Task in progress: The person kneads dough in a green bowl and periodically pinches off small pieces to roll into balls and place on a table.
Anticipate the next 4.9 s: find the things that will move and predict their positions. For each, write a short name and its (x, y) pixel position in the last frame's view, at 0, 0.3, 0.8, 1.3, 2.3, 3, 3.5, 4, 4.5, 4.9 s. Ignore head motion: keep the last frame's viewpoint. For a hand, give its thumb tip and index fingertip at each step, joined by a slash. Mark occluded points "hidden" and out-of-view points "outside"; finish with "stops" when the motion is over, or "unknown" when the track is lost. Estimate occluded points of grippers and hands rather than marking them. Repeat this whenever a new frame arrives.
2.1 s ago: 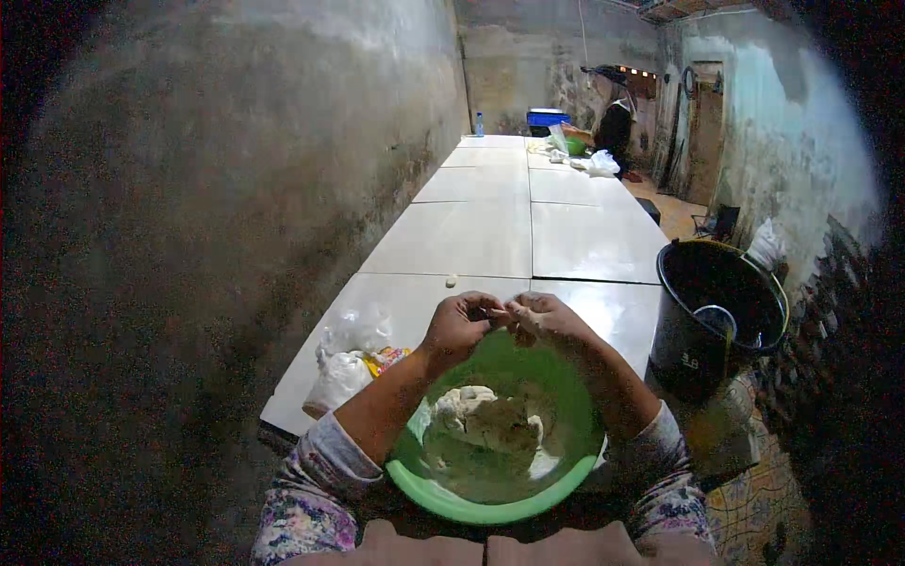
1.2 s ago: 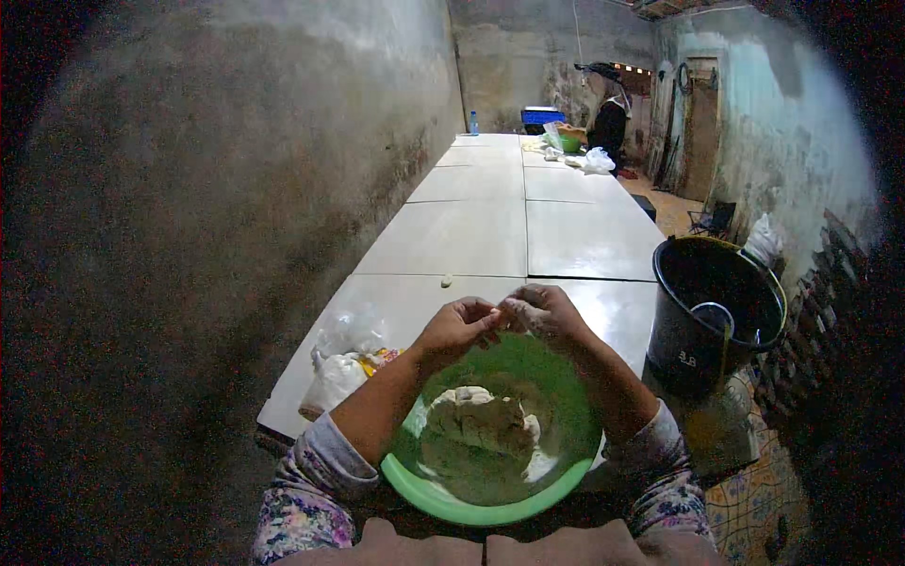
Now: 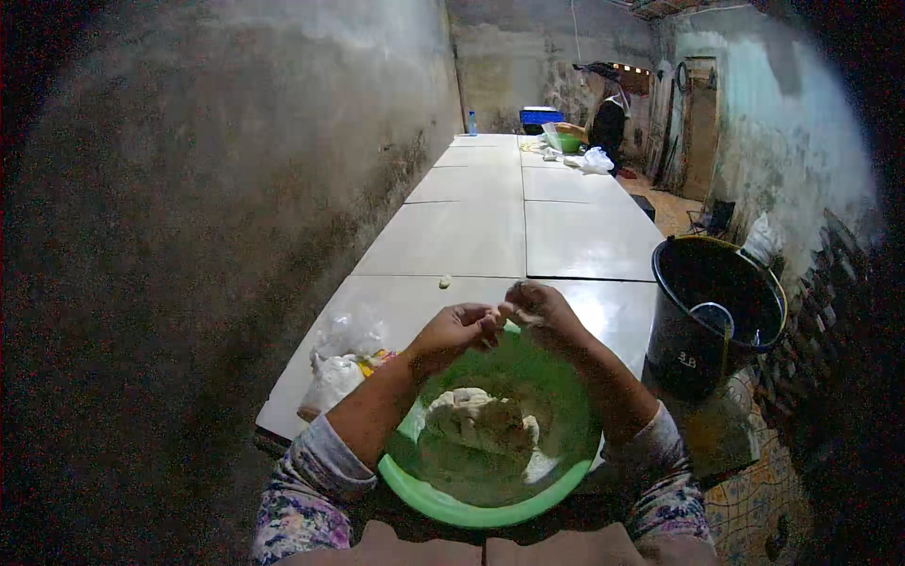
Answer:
left hand: (496, 315)/(505, 312) (492, 311)/(498, 313) (470, 287)/(505, 321) (496, 320)/(499, 321) (498, 310)/(508, 335) (497, 315)/(505, 328) (501, 312)/(507, 315) (503, 319)/(497, 322) (499, 318)/(503, 314) (506, 322)/(506, 309)
right hand: (504, 306)/(512, 306) (497, 311)/(500, 304) (500, 316)/(500, 305) (503, 295)/(503, 302) (503, 320)/(507, 312) (501, 328)/(497, 317) (513, 322)/(513, 319) (509, 307)/(508, 310) (512, 313)/(512, 307) (511, 313)/(508, 320)

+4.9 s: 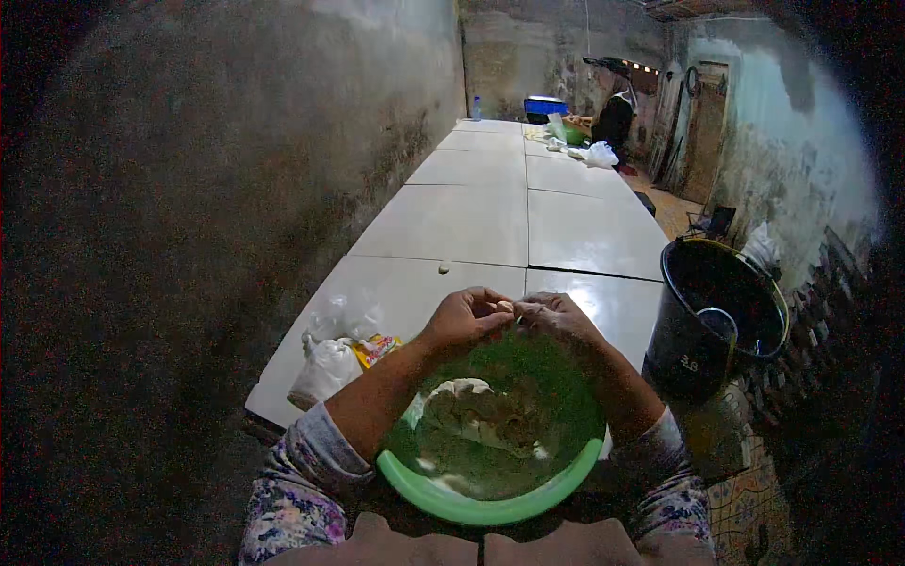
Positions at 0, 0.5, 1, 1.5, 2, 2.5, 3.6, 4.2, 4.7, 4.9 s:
left hand: (512, 314)/(511, 300) (511, 312)/(519, 318) (511, 317)/(515, 327) (512, 326)/(509, 331) (503, 311)/(505, 317) (516, 312)/(515, 329) (496, 289)/(514, 301) (512, 321)/(524, 297) (506, 307)/(509, 287) (506, 308)/(511, 295)
right hand: (517, 305)/(513, 311) (519, 323)/(510, 298) (513, 311)/(508, 307) (512, 307)/(509, 308) (509, 308)/(505, 299) (522, 298)/(514, 301) (521, 309)/(523, 305) (520, 294)/(513, 311) (515, 306)/(514, 293) (522, 310)/(523, 300)

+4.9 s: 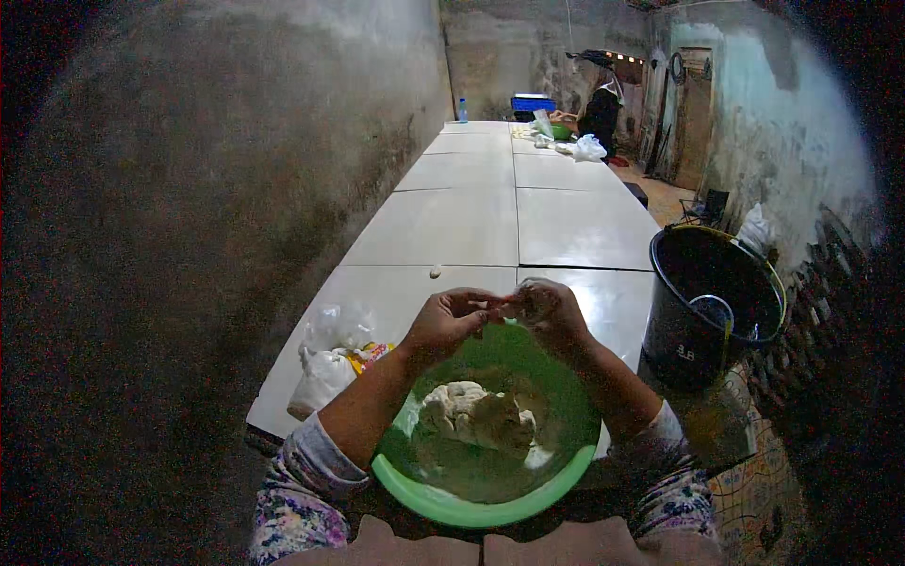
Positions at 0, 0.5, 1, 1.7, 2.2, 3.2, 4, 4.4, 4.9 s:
small dough ball: (508, 307) (500, 308) (494, 315) (497, 311) (497, 310) (493, 315) stops
left hand: (493, 309)/(498, 296) (489, 302)/(495, 306) (484, 294)/(502, 314) (495, 316)/(503, 313) (479, 295)/(496, 319) (500, 321)/(496, 325) (492, 302)/(506, 328) (498, 310)/(505, 341) (497, 321)/(495, 341)
right hand: (510, 311)/(511, 300) (504, 304)/(496, 291) (507, 304)/(507, 303) (501, 302)/(502, 309) (496, 318)/(492, 306) (498, 312)/(495, 308) (500, 318)/(498, 312) stops

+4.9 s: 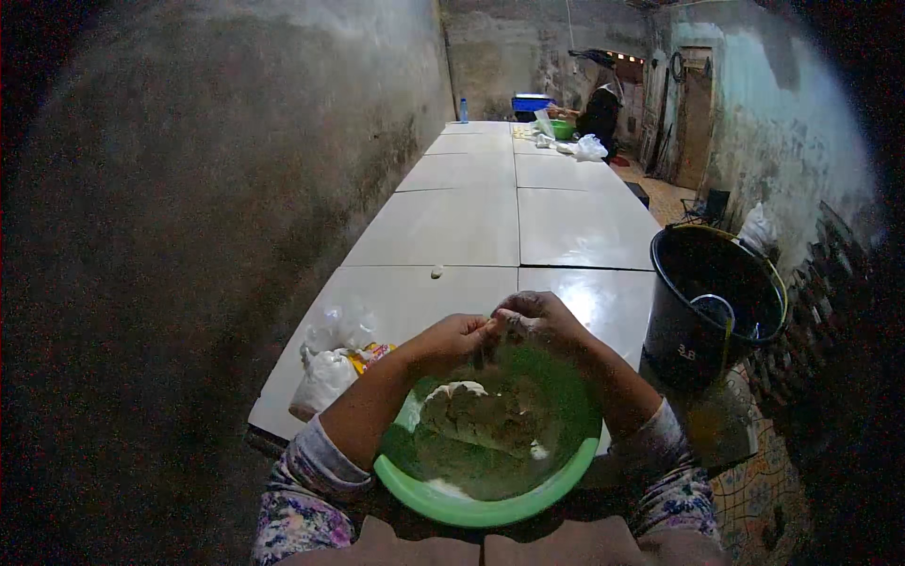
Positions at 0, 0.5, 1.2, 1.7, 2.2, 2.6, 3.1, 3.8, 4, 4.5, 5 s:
small dough ball: (496, 321) (496, 320) (493, 312) (491, 307) (489, 306) (493, 312) (500, 304) stops
left hand: (499, 321)/(497, 341) (497, 323)/(489, 341) (491, 303)/(501, 319) (488, 300)/(504, 314) (485, 299)/(498, 311) (493, 310)/(498, 313) (497, 308)/(500, 310) (490, 304)/(493, 310) (490, 302)/(493, 309) (493, 302)/(495, 304) (497, 312)/(496, 299)
right hand: (500, 313)/(499, 314) (500, 315)/(499, 312) (520, 303)/(493, 271) (504, 317)/(495, 293) (499, 312)/(494, 283) (501, 317)/(494, 296) (500, 307)/(500, 259) (505, 315)/(500, 295) (505, 310)/(502, 295) (509, 312)/(504, 294) (505, 299)/(505, 300)

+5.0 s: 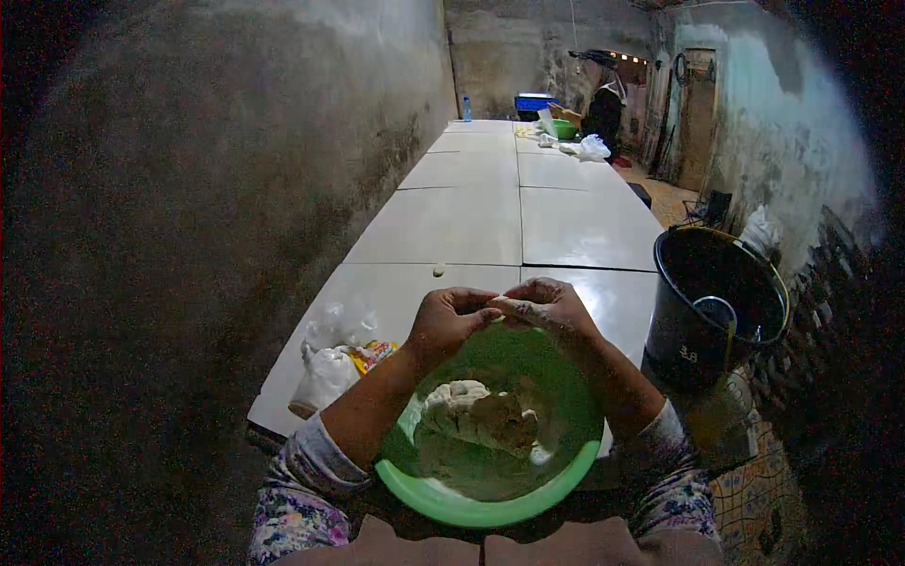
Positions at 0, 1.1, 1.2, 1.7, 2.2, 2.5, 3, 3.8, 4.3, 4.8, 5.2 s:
left hand: (500, 311)/(498, 298) (491, 300)/(470, 279) (489, 298)/(471, 279) (494, 301)/(485, 279) (496, 302)/(498, 288) (497, 301)/(498, 292) (492, 295)/(494, 292) (498, 299)/(507, 310) (493, 306)/(501, 313) (488, 297)/(496, 309) (492, 294)/(501, 311)
right hand: (508, 299)/(508, 299) (506, 309)/(503, 297) (507, 309)/(499, 295) (513, 306)/(504, 290) (506, 307)/(509, 290) (506, 312)/(507, 294) (510, 293)/(506, 293) (506, 309)/(504, 287) (503, 319)/(494, 289) (490, 338)/(501, 255) (506, 315)/(498, 298)

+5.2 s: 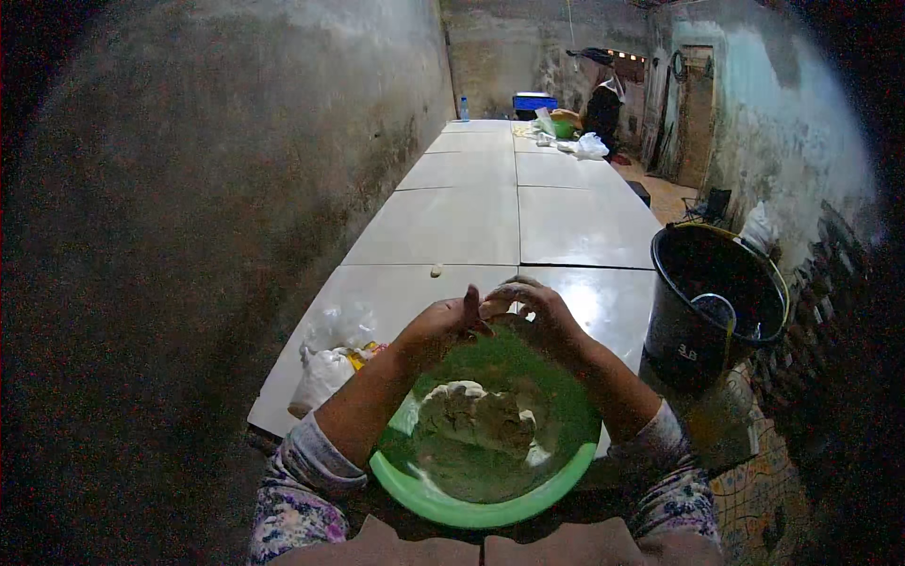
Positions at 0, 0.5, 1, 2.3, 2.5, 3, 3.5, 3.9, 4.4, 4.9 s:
small dough ball: (488, 308) (488, 306) (495, 305) (488, 268) (466, 270) (462, 272) (452, 273) stops
green plastic bowl: (484, 423) (484, 423) (484, 423) (480, 419) (471, 411) (467, 405) stops
left hand: (486, 294)/(496, 312) (483, 300)/(491, 307) (494, 311)/(491, 294) (410, 356)/(438, 328) (406, 352)/(433, 324) (406, 341)/(428, 315) (403, 341)/(422, 317) stops
right hand: (501, 315)/(492, 298) (499, 316)/(492, 293) (503, 299)/(500, 294) (487, 261)/(490, 252) (463, 265)/(464, 257) (471, 255)/(466, 251) (460, 266)/(462, 266) (463, 264)/(466, 266) (466, 268)/(462, 267) (458, 271)/(458, 270)

